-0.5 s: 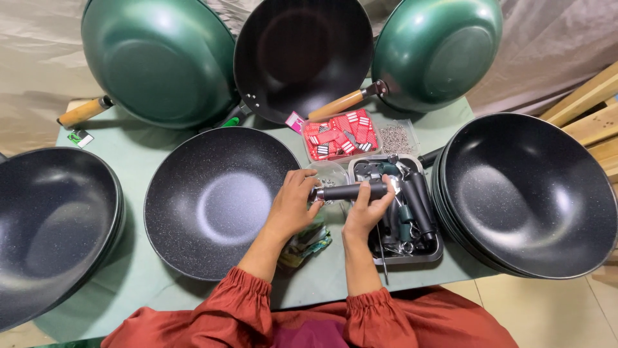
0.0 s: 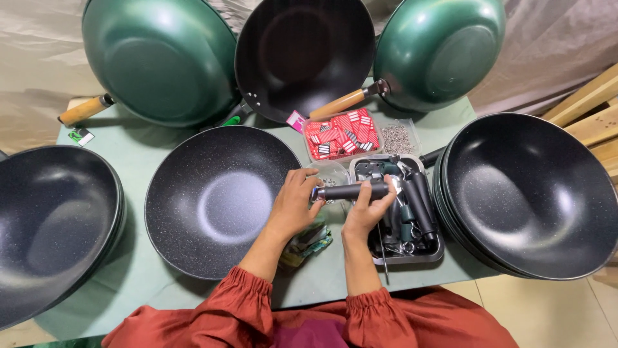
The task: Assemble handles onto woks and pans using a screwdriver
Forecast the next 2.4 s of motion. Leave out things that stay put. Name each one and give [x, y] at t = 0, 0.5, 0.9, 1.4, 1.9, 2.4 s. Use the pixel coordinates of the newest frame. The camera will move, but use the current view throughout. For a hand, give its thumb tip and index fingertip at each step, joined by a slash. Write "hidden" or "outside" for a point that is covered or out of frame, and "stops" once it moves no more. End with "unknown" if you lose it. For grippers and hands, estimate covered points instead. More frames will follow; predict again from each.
black pan handle: [350, 192] [350, 193] [348, 185] [348, 184] [349, 182] [350, 177]
left hand: [322, 203]/[320, 187] [321, 204]/[318, 189] [320, 199]/[316, 186] [321, 199]/[316, 185] [324, 204]/[321, 177] [357, 220]/[358, 206]
right hand: [370, 182]/[388, 177] [368, 183]/[388, 177] [364, 176]/[389, 169] [357, 179]/[388, 172] [410, 181]/[420, 166] [367, 197]/[381, 192]

